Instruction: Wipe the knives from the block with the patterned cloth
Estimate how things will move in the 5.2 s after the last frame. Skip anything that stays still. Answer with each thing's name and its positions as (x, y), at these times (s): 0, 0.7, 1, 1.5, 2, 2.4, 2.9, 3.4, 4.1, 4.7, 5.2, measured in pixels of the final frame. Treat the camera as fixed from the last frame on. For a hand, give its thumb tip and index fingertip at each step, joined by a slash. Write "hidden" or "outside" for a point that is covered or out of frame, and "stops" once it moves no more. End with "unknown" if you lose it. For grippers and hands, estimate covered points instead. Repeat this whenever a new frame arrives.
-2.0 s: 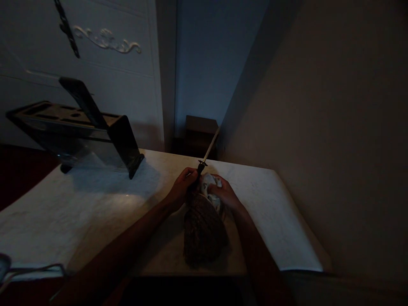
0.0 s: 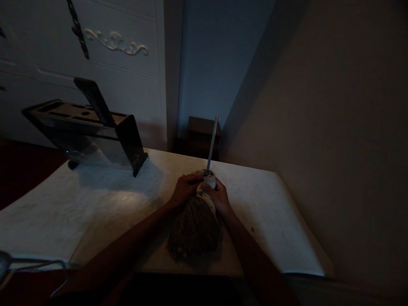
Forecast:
black-handled sharpening steel: (210, 158) (226, 162) (230, 169) (237, 172) (236, 171) (238, 172) (240, 175) (235, 173) (228, 169) (221, 171) (213, 170)
patterned cloth: (196, 221) (205, 221) (212, 219) (217, 227) (213, 220) (210, 215) (209, 217) (205, 221) stops
left hand: (205, 183)/(205, 181) (206, 181)/(204, 175) (205, 187)/(210, 178) (223, 205)/(221, 184) (214, 196)/(218, 192) (206, 189)/(213, 185) (207, 186)/(211, 182) (208, 189)/(206, 185) (202, 184)/(201, 180) (197, 176)/(194, 169) (192, 167)/(187, 158)
right hand: (202, 183)/(203, 177) (216, 179)/(217, 172) (225, 177)/(223, 175) (229, 177)/(225, 180) unknown

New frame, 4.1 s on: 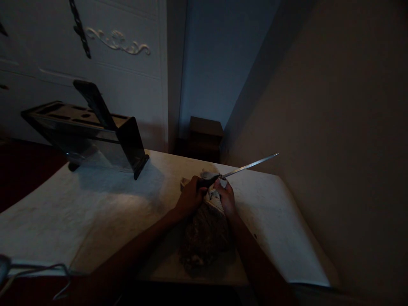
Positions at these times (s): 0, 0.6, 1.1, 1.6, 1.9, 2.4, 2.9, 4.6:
black-handled sharpening steel: (231, 173) (224, 175) (216, 175) (194, 170) (189, 168) (192, 171) (161, 162) outside
left hand: (204, 188)/(203, 184) (200, 180)/(196, 173) (195, 171)/(189, 163) (168, 162)/(159, 151) (165, 159)/(155, 151) (171, 163)/(161, 153) (126, 137)/(117, 120) unknown
right hand: (216, 180)/(215, 179) (216, 179)/(212, 180) (221, 177)/(215, 176) (232, 179)/(225, 180) (229, 178)/(225, 179) stops

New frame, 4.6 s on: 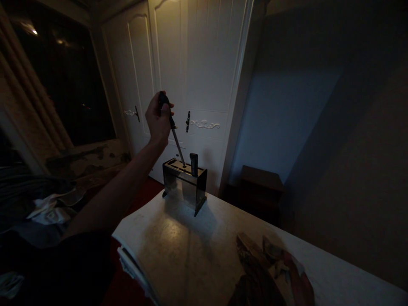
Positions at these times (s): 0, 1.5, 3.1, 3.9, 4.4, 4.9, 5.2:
black-handled sharpening steel: (173, 131) (178, 137) (184, 160) stops
patterned cloth: hidden (260, 263) (262, 272) (261, 276) (263, 283) (265, 290) (265, 291)
left hand: (173, 103)/(164, 93) (177, 111)/(173, 102) (188, 154)/(186, 148) (180, 158)/(174, 152) (216, 210)/(221, 212) (228, 236)/(234, 238) (226, 235)/(233, 238)

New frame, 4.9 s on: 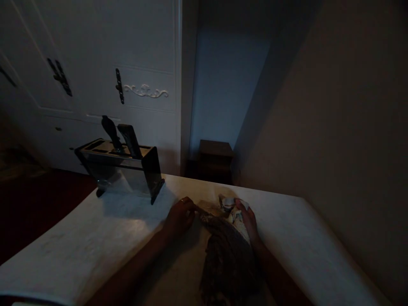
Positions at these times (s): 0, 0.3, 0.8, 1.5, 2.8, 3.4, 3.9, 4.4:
patterned cloth: (228, 252) (228, 253) (234, 246) (292, 259) hidden (357, 265) stops
left hand: (191, 212)/(198, 211) (189, 211)/(197, 211) (191, 215)/(198, 217) (193, 214)/(197, 216) (194, 215)/(197, 218) (163, 205)/(170, 205) (100, 194)/(108, 189) (79, 156)/(86, 155)
right hand: (237, 200)/(234, 202) (239, 200)/(236, 202) (250, 200)/(247, 203) (293, 210)/(290, 211) unknown

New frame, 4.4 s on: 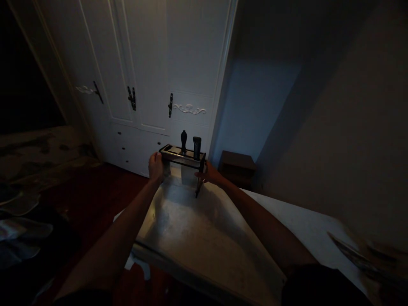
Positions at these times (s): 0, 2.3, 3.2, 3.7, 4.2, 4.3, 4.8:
black-handled sharpening steel: (184, 144) (317, 173) (365, 185) (371, 184) stops
steel and black knife block: (182, 168) (299, 199) (341, 211) stops
left hand: (160, 153)/(161, 153) (276, 179)/(274, 173) (320, 192)/(314, 185) (320, 193)/(315, 185) (286, 201)/(284, 205) (273, 202)/(270, 205) (231, 199)/(230, 201)
right hand: (194, 176)/(199, 162) (331, 209)/(318, 192) (375, 220)/(359, 205) (370, 220)/(363, 212) unknown

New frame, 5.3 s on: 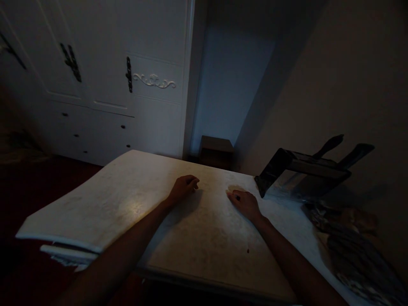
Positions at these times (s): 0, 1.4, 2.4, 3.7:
right hand: (228, 193)/(233, 203) (228, 193)/(234, 204) (228, 193)/(235, 203) (249, 192)/(254, 204)

